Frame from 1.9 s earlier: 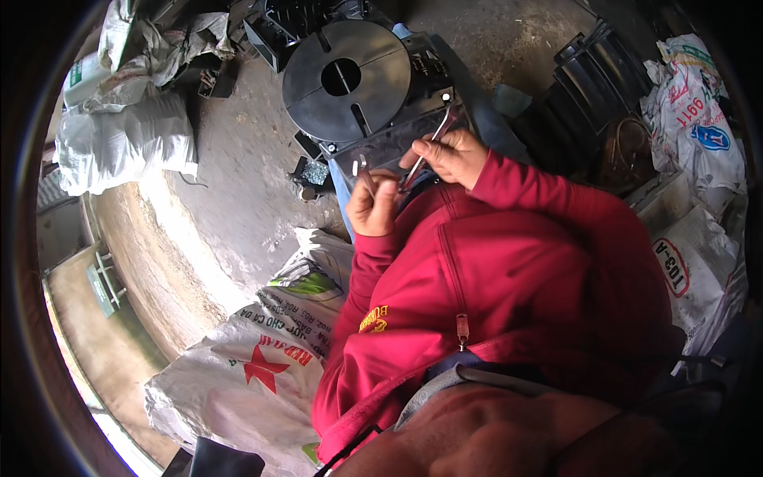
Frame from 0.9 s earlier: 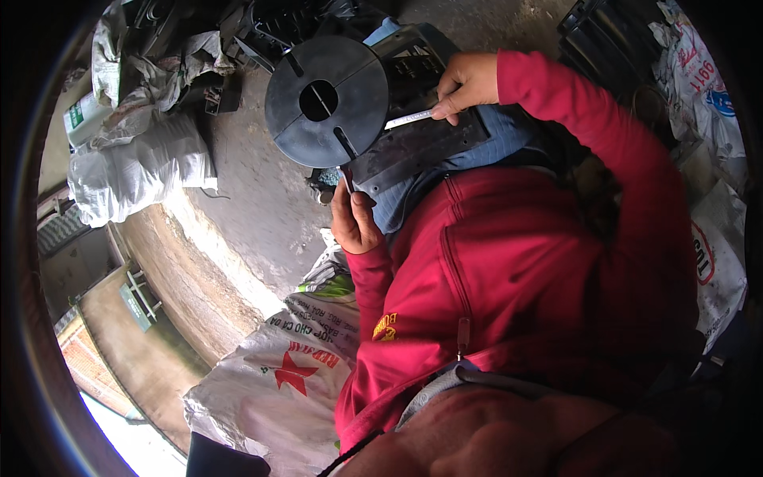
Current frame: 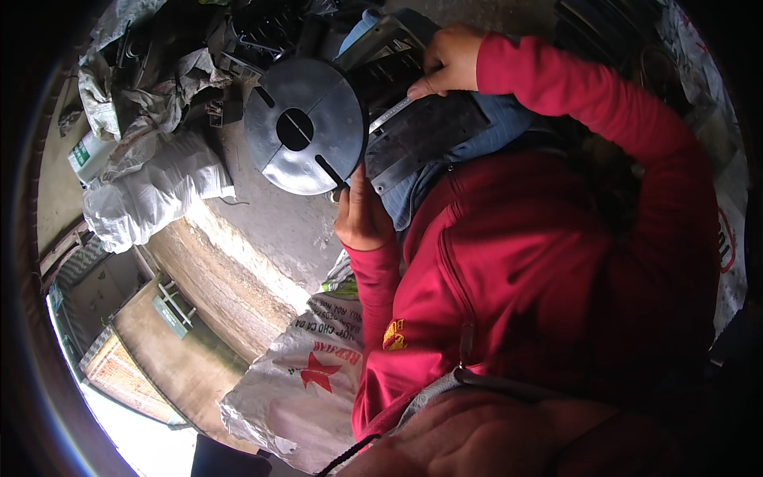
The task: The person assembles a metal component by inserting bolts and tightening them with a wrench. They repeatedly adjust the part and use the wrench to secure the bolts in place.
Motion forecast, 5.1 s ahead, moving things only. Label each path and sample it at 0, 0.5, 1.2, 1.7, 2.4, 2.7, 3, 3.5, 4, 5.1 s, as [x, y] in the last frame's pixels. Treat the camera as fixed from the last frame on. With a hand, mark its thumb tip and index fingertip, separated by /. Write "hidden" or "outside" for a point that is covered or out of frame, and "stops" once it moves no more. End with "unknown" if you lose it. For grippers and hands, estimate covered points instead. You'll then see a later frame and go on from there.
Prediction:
silver combination wrench: [356, 159] [361, 142] [368, 147] [341, 195] [356, 213] [362, 220] [369, 228] [364, 166] [378, 148] hidden
left hand: [357, 183]/[348, 159] [367, 175]/[349, 146] [363, 182]/[349, 156] [348, 179]/[309, 142] [351, 172]/[317, 138] [324, 173]/[299, 155] [387, 220]/[403, 214] [371, 201]/[351, 173] [379, 179]/[369, 150] [372, 185]/[360, 157]
right hand: [409, 96]/[445, 87] [407, 97]/[443, 86] [416, 97]/[452, 87] [417, 94]/[450, 84] [419, 96]/[451, 83] [418, 94]/[453, 83] [419, 95]/[454, 83] [415, 96]/[452, 83] [423, 91]/[450, 73] [427, 95]/[456, 74]

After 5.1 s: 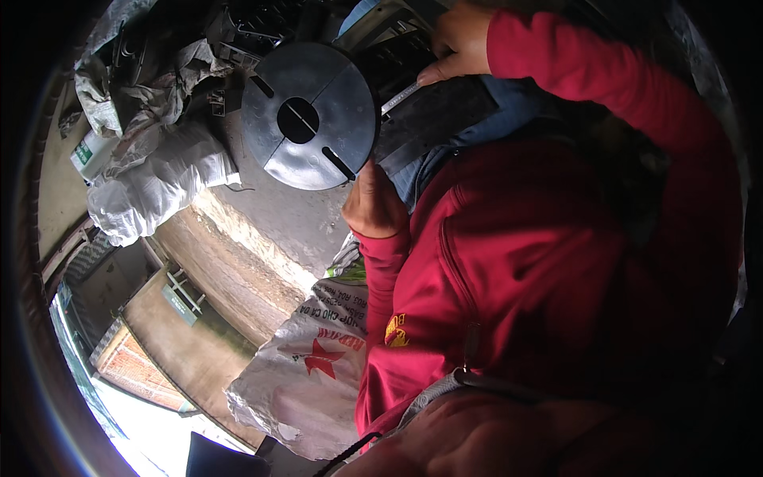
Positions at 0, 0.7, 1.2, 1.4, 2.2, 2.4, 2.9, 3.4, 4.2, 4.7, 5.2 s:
black metal assembly with round slotted plate: [356, 113] [356, 113] [356, 113] [356, 113] [356, 113] [356, 113] [356, 113] [356, 113] [379, 82] [370, 61] [378, 57]
silver combination wrench: hidden hidden hidden [368, 129] [370, 139] [373, 135] [384, 140] [406, 199] [390, 159] [381, 136] [354, 183]
silver combination wrench: [402, 95] [396, 99] [394, 103] [399, 100] [397, 100] [400, 96] [399, 97] [422, 186] [435, 161] [442, 147] [412, 196]
left hand: [372, 172]/[359, 145] [363, 176]/[348, 155] [364, 175]/[354, 151] [372, 159]/[358, 133] [369, 164]/[351, 135] [375, 166]/[357, 139] [383, 174]/[366, 146] [418, 195]/[403, 180] [319, 66]/[316, 71] [379, 104]/[395, 104] [357, 165]/[371, 149]
right hand: [425, 81]/[456, 59] [423, 81]/[454, 62] [422, 82]/[451, 63] [422, 83]/[452, 63] [425, 85]/[454, 66] [428, 83]/[456, 63] [428, 81]/[454, 63] [432, 172]/[458, 164] [422, 68]/[435, 80] [343, 10]/[356, 11] [336, 17]/[339, 20]

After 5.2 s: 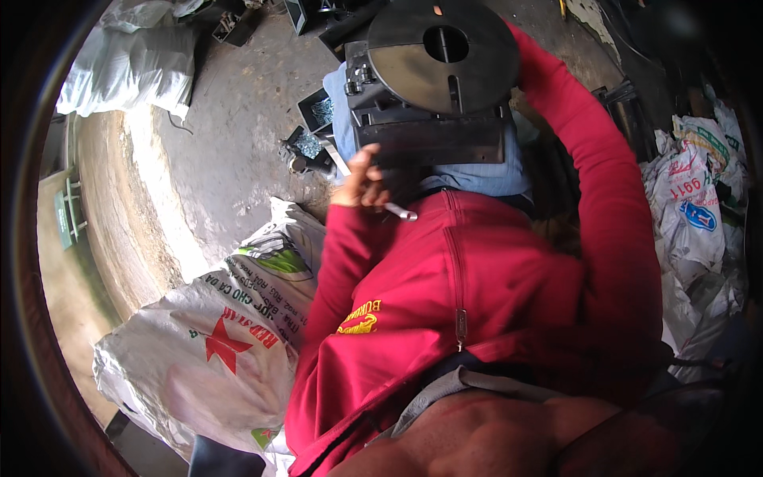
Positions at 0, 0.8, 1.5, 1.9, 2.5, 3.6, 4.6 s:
silver combination wrench: [342, 168] [337, 109] [333, 102] [327, 98] [409, 189] hidden hidden
silver combination wrench: [391, 207] [335, 102] [338, 95] [332, 93] [417, 184] hidden hidden
handful of small silver nuts: hidden hidden hidden hidden [509, 157] [440, 163] hidden
small silver bolt: hidden hidden hidden hidden hidden [410, 152] [387, 161]
left hand: [360, 153]/[373, 147] [367, 142]/[348, 63] [356, 133]/[349, 69] [357, 132]/[348, 70] [412, 195]/[406, 178] [408, 164]/[405, 149] [385, 167]/[381, 160]
right hand: [438, 27]/[426, 31] [501, 124]/[491, 57] [489, 121]/[488, 58] [485, 120]/[485, 56] [525, 120]/[483, 125] [439, 135]/[401, 135] [403, 159]/[392, 160]

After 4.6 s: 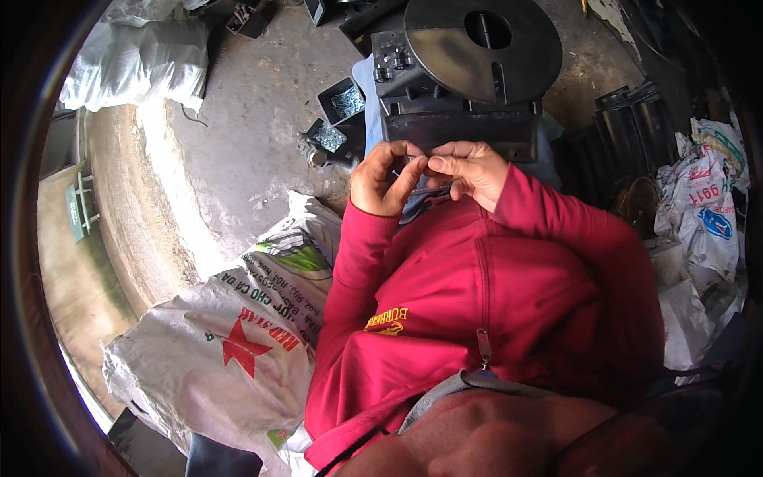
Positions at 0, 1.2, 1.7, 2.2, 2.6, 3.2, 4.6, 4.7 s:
small silver bolt: [420, 159] [369, 134] [370, 117] [395, 110] hidden hidden hidden hidden
left hand: [418, 165]/[413, 157] [370, 137]/[363, 130] [370, 128]/[358, 116] [391, 119]/[383, 108] [393, 122]/[391, 110] [390, 119]/[381, 109] stops
right hand: [436, 157]/[424, 157] [417, 109]/[424, 129] [418, 108]/[427, 128] [415, 109]/[431, 131] [415, 114]/[428, 131] [417, 119]/[425, 137] [415, 122]/[418, 136] [415, 121]/[417, 135]

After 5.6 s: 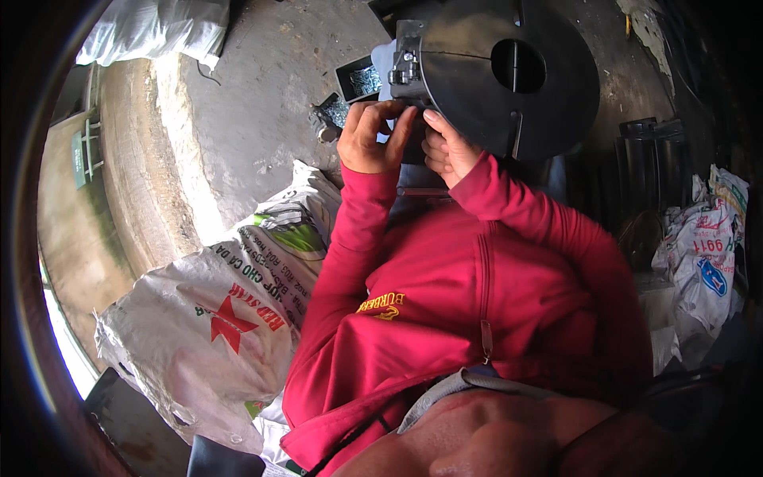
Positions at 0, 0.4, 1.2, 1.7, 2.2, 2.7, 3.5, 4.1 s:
silver combination wrench: [424, 192] [424, 192] [424, 192] [424, 192] [424, 192] [439, 198] [431, 162] [378, 159]
left hand: [411, 116]/[401, 104] [410, 116]/[400, 105] [408, 118]/[400, 108] [406, 120]/[400, 106] [413, 131]/[404, 113] [416, 198]/[415, 193] [429, 151]/[434, 156] [385, 150]/[391, 161]

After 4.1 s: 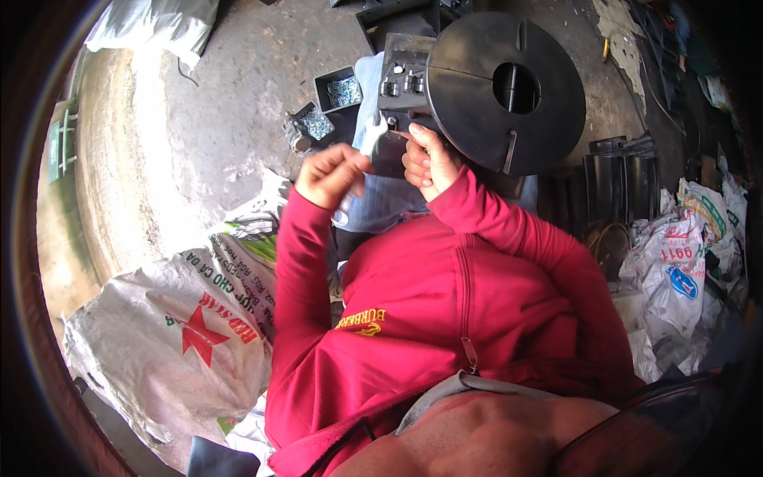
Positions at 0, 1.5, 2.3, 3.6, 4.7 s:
black metal assembly with round slotted plate: [476, 100] [476, 101] [478, 101] [475, 105] [488, 121]
silver combination wrench: [358, 169] [414, 163] [415, 162] [386, 172] [312, 109]
silver combination wrench: [405, 135] hidden hidden [406, 135] [428, 149]
small silver bolt: [392, 120] [391, 119] [393, 120] [387, 124] [410, 135]
left hand: [365, 160]/[370, 173] [409, 147]/[423, 158] [407, 143]/[418, 155] [387, 149]/[395, 164] [324, 115]/[330, 117]
right hand: [422, 126]/[415, 150] [421, 134]/[411, 160] [424, 133]/[417, 158] [424, 127]/[411, 150] [438, 149]/[404, 156]

